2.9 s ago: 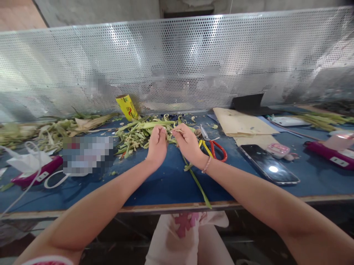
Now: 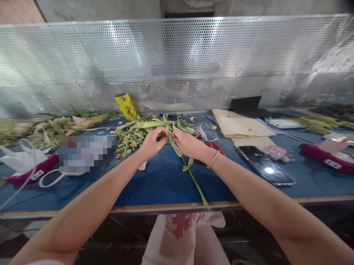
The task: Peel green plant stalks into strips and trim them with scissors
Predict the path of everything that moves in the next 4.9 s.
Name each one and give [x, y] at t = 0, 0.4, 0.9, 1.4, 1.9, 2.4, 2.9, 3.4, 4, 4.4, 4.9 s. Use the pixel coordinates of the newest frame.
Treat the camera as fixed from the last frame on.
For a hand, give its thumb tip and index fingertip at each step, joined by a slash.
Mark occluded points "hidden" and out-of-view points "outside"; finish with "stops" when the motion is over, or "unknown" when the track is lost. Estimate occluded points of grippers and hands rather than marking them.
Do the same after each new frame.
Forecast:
pale green plant strip bundle: [171, 140] [172, 138] [172, 132] [169, 137] [166, 136] [167, 137] [168, 138] [168, 139] [168, 132] [167, 136] [171, 134]
left hand: [168, 140]/[168, 138] [168, 140]/[168, 133] [169, 133]/[166, 122] [169, 139]/[171, 138] [166, 142]/[165, 143] [171, 137]/[167, 146] [167, 132]/[161, 147] [169, 133]/[168, 148] [173, 138]/[172, 141] [167, 132]/[164, 140] [170, 140]/[173, 139]
right hand: [174, 139]/[173, 141] [175, 136]/[174, 138] [172, 133]/[175, 136] [171, 136]/[173, 136] [172, 137]/[172, 138] [172, 141]/[171, 143] [173, 139]/[174, 141] [171, 143]/[172, 145] [176, 141]/[173, 142] [170, 142]/[171, 144] [173, 137]/[173, 139]

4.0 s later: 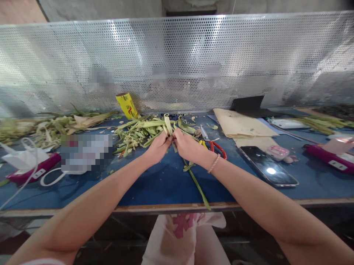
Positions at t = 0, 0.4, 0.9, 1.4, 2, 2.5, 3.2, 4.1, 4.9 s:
pale green plant strip bundle: [169, 132] [167, 135] [171, 133] [171, 136] [168, 140] [167, 137] [169, 131] [169, 135] [170, 131]
left hand: [174, 138]/[173, 141] [168, 132]/[165, 139] [171, 140]/[174, 138] [167, 136]/[175, 135] [167, 141]/[168, 143] [171, 140]/[170, 139] [169, 133]/[170, 135] [174, 140]/[170, 138] [169, 133]/[173, 141]
right hand: [177, 141]/[174, 142] [171, 141]/[172, 144] [174, 137]/[174, 138] [175, 136]/[175, 136] [174, 140]/[173, 143] [175, 137]/[174, 141] [185, 126]/[182, 125] [174, 138]/[175, 141] [174, 136]/[173, 136]

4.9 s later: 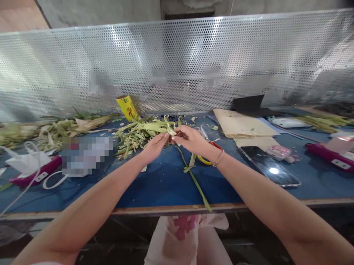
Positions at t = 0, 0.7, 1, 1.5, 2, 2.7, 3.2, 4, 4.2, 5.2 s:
left hand: [169, 135]/[173, 142] [171, 140]/[172, 143] [169, 137]/[170, 143] [171, 136]/[167, 143] [169, 138]/[172, 142] [172, 140]/[167, 143] [167, 131]/[165, 144] [167, 134]/[161, 144] [167, 133]/[160, 144] [170, 136]/[170, 140]

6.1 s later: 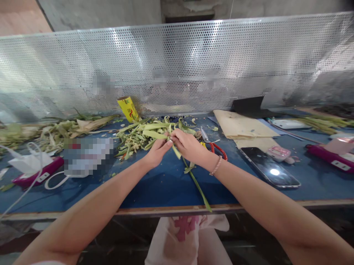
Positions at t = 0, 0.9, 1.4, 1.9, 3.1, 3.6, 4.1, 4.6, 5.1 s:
left hand: [173, 141]/[174, 146] [169, 135]/[170, 140] [169, 138]/[172, 139] [169, 139]/[171, 141] [170, 138]/[168, 140] [169, 137]/[167, 140] [167, 132]/[169, 134] [170, 138]/[167, 139] [178, 151]/[174, 149]
right hand: [174, 140]/[174, 143] [185, 125]/[184, 126] [175, 138]/[175, 137] [176, 141]/[176, 147] [173, 138]/[171, 140] [173, 136]/[172, 135] [175, 134]/[174, 134] [187, 129]/[176, 127] [169, 148]/[162, 143]

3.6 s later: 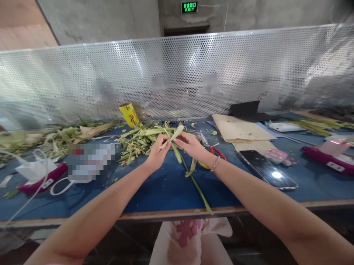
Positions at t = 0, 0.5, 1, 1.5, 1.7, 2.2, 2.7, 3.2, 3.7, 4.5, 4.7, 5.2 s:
pale green plant strip bundle: [171, 140] [170, 139] [170, 142] [171, 149] [176, 144] [176, 143] [174, 138] [175, 139] [173, 141] [172, 143] [168, 146] [173, 139]
left hand: [170, 142]/[168, 145] [168, 137]/[170, 139] [171, 143]/[169, 143] [179, 156]/[175, 154] [179, 151]/[179, 143] [176, 149]/[175, 145] [173, 140]/[172, 137] [177, 151]/[176, 136] [177, 151]/[172, 138] [176, 149]/[171, 145] [175, 150]/[172, 147] [172, 141]/[172, 138]
right hand: [174, 141]/[173, 140] [176, 139]/[175, 139] [187, 134]/[176, 133] [170, 152]/[163, 148] [173, 142]/[173, 143] [178, 134]/[178, 140] [182, 132]/[180, 134] [180, 134]/[179, 134] [180, 136]/[178, 136] [173, 147]/[172, 145] [176, 145]/[174, 148] [181, 134]/[180, 135]

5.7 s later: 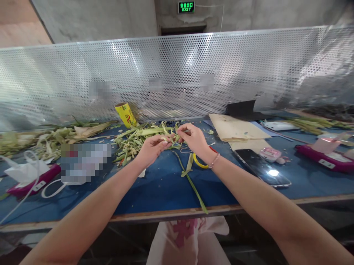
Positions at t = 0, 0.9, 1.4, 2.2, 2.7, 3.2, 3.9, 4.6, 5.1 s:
left hand: [168, 142]/[169, 141] [171, 149]/[166, 151] [171, 146]/[169, 147] [168, 142]/[166, 143] [169, 143]/[166, 145] [164, 140]/[170, 140] [169, 146]/[167, 148] [169, 141]/[168, 149] [168, 142]/[166, 146]
right hand: [178, 132]/[178, 133] [172, 142]/[168, 141] [172, 139]/[172, 139] [173, 136]/[171, 136] [174, 137]/[173, 139] [174, 139]/[171, 140] [171, 141]/[169, 143] [173, 136]/[168, 134] [171, 140]/[166, 140]

